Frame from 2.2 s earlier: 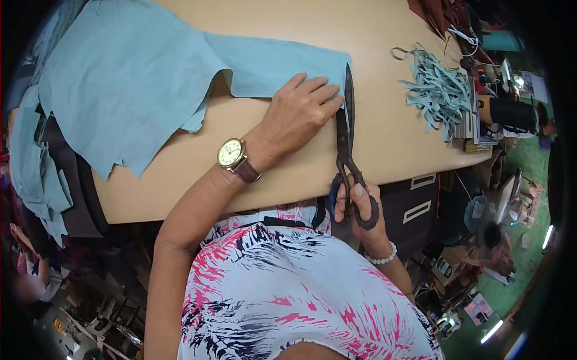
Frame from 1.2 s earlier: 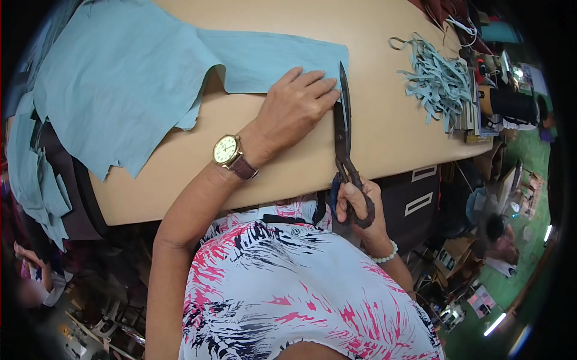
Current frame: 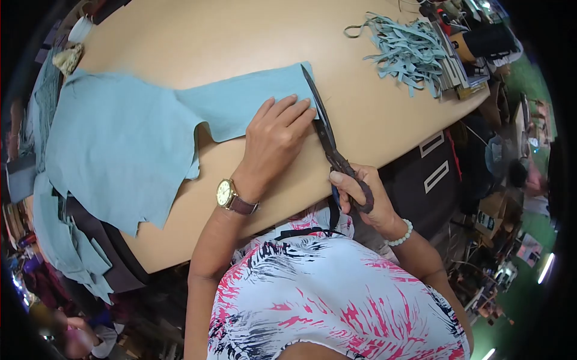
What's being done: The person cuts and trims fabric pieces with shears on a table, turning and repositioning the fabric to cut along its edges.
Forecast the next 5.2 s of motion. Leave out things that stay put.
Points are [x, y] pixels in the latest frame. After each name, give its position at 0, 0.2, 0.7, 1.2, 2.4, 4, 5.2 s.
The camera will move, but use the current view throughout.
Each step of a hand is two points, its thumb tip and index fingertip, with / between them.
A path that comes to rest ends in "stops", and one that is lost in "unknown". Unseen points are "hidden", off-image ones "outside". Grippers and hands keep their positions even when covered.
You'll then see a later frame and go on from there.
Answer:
large black shears: [332, 151] [333, 151] [359, 105] outside stops
large light teal fabric piece: [131, 144] [126, 142] [122, 139] [98, 148] [105, 155] hidden [139, 70]
left hand: [303, 123]/[313, 109] [302, 124]/[313, 111] [292, 114]/[296, 102] [226, 103]/[219, 82] [95, 200]/[85, 198] unknown
right hand: [331, 175]/[337, 189] [329, 175]/[337, 189] [354, 134]/[362, 145] [318, 19]/[333, 17] [126, 107]/[127, 78] unknown

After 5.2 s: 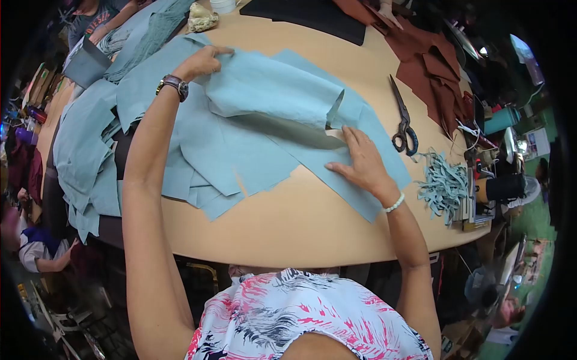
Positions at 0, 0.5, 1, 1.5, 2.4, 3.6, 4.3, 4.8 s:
large black shears: [404, 121] [404, 121] [404, 121] [404, 121] [414, 121] [345, 257] stops
large light teal fabric piece: [279, 94] [262, 94] [266, 84] [294, 76] [264, 118] [262, 156] [265, 168] [266, 170]
left hand: [215, 69]/[231, 50] [227, 38]/[233, 23] [264, 103]/[247, 76] [292, 91]/[283, 70] [304, 228]/[308, 208] [315, 231]/[319, 218] stops
right hand: [336, 155]/[345, 135] [323, 147]/[327, 133] [343, 71]/[345, 69] [272, 187]/[272, 148] [411, 128]/[410, 129] [349, 293]/[363, 289] [345, 291]/[359, 284] [346, 290]/[361, 283]

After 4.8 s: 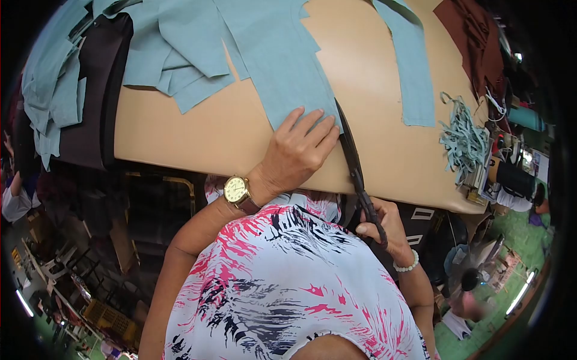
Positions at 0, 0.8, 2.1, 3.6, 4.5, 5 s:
large black shears: [357, 178] [357, 178] [352, 162] [349, 168] stops
large light teal fabric piece: [270, 47] hidden [267, 48] [267, 58] [269, 64] [269, 65]
right hand: [352, 228]/[367, 223] [355, 229]/[370, 227] [358, 220]/[366, 215] [353, 210]/[359, 210] [351, 213]/[363, 210] [351, 212]/[365, 211]

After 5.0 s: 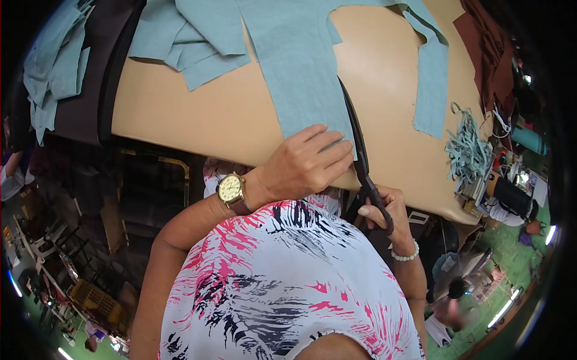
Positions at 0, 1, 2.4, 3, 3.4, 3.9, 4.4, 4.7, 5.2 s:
large black shears: [362, 167] [356, 156] [359, 145] [356, 146] [355, 148] [353, 151] [350, 149] [349, 154] [344, 159]
large light teal fabric piece: [290, 49] [291, 18] [286, 24] [282, 28] [282, 30] [284, 32] [281, 32] [283, 34] [289, 34]
left hand: [336, 164]/[350, 152] [315, 117]/[324, 88] [310, 119]/[333, 98] [311, 127]/[328, 106] [311, 130]/[328, 109] [311, 133]/[329, 112] [312, 147]/[331, 126] [312, 150]/[334, 128] [318, 152]/[335, 133]
right hand: [356, 210]/[369, 210] [356, 206]/[367, 208] [368, 205]/[370, 200] [364, 199]/[369, 198] [360, 201]/[369, 202] [357, 205]/[365, 205] [359, 200]/[362, 201] [354, 199]/[358, 204] [346, 203]/[345, 208]

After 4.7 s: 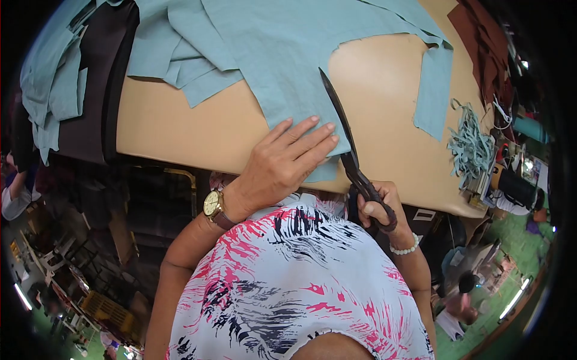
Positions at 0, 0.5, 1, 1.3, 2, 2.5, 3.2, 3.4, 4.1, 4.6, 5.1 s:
large black shears: [351, 160] [346, 165] [342, 175] [350, 198] [352, 207] [351, 208] [358, 209] [373, 209] [380, 180] [379, 184] [374, 202]
large light teal fabric piece: [278, 45] [283, 46] [291, 48] [299, 46] [307, 49] [309, 50] [333, 40] [332, 38] [325, 55] [325, 61] [331, 71]
left hand: [314, 159]/[334, 137] [320, 161]/[336, 142] [322, 166]/[339, 148] [327, 174]/[344, 155] [332, 184]/[348, 169] [330, 185]/[348, 169] [321, 149]/[348, 97] [325, 138]/[354, 96] [345, 147]/[379, 134] [347, 153]/[378, 138] [349, 162]/[382, 146]
right hand: [358, 205]/[362, 209] [350, 209]/[350, 213] [341, 215]/[347, 223] [341, 214]/[345, 224] [336, 214]/[337, 223] [336, 213]/[334, 222] [343, 212]/[340, 220] [360, 210]/[356, 219] [385, 221]/[380, 229] [381, 217]/[378, 225] [369, 225]/[366, 230]

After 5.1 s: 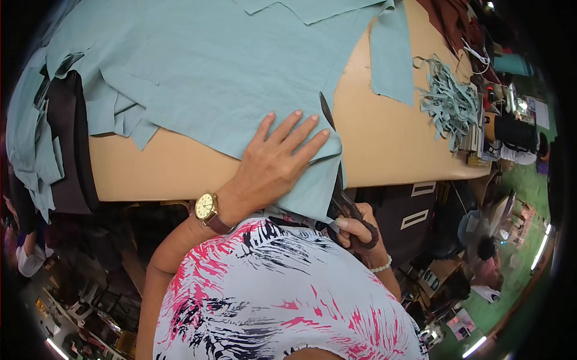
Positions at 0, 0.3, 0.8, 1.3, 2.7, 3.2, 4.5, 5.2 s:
large black shears: [341, 193] [346, 206] [348, 221] [343, 228] [341, 215] [343, 215] [342, 220] [342, 222]
large light teal fabric piece: [248, 74] [260, 77] [270, 85] [279, 90] [290, 100] [292, 105] [292, 111] hidden
left hand: [299, 159]/[327, 132] [308, 164]/[337, 136] [317, 169]/[345, 142] [324, 171]/[349, 146] [327, 177]/[351, 158] [326, 186]/[351, 168] [327, 191]/[351, 174] unknown
right hand: [339, 221]/[339, 225] [338, 226]/[340, 230] [337, 232]/[341, 238] [326, 235]/[329, 240] [332, 223]/[318, 221] [334, 220]/[319, 221] [334, 228]/[320, 226] [332, 228]/[320, 230]

